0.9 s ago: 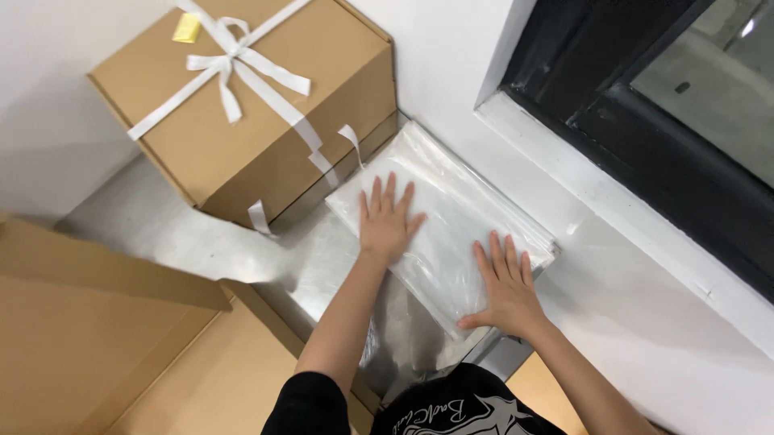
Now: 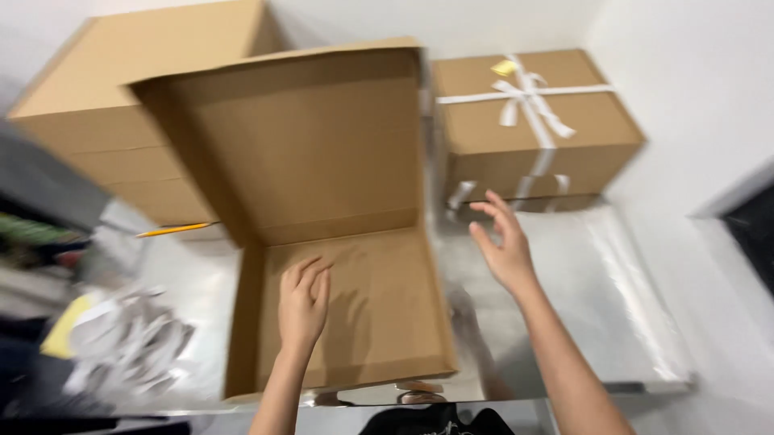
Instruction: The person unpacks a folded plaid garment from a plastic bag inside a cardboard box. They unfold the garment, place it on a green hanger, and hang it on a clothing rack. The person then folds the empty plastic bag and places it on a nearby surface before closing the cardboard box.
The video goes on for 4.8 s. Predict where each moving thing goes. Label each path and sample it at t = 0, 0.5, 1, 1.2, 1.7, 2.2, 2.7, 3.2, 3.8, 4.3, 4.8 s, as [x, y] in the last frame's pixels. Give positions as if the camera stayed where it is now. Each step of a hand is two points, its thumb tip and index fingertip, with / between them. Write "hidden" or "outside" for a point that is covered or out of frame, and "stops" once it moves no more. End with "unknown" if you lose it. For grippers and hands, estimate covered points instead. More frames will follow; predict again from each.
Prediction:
brown cardboard mailer box: [333, 236] [356, 236] [359, 222] [362, 215] [366, 263] [366, 267] [365, 280] [370, 287] [378, 236] [372, 228] [372, 224]
left hand: [326, 275]/[332, 266] [230, 378]/[229, 352] [212, 335]/[223, 312] [216, 321]/[226, 299] [180, 340]/[216, 320] [228, 322]/[214, 302] [241, 323]/[235, 313] [196, 326]/[219, 329] [109, 296]/[167, 267] [107, 288]/[152, 250] [98, 286]/[128, 239]
right hand: [474, 227]/[474, 206] [406, 173]/[418, 151] [437, 220]/[440, 205] [439, 220]/[442, 202] [477, 320]/[461, 301] [440, 350]/[452, 335] [420, 312]/[437, 310] [462, 339]/[440, 330] [455, 277]/[479, 253] [477, 266]/[491, 233] [452, 266]/[491, 212]

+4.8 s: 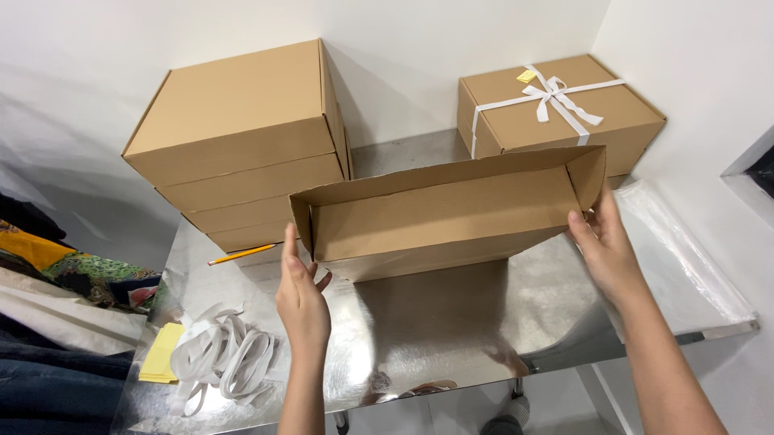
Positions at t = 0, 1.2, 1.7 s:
brown cardboard mailer box: [445, 215] [449, 232] [469, 161]
left hand: [288, 260]/[287, 228] [303, 233]/[321, 218] [285, 238]/[277, 212]
right hand: [571, 211]/[591, 165] [588, 200]/[581, 188] [682, 211]/[688, 178]

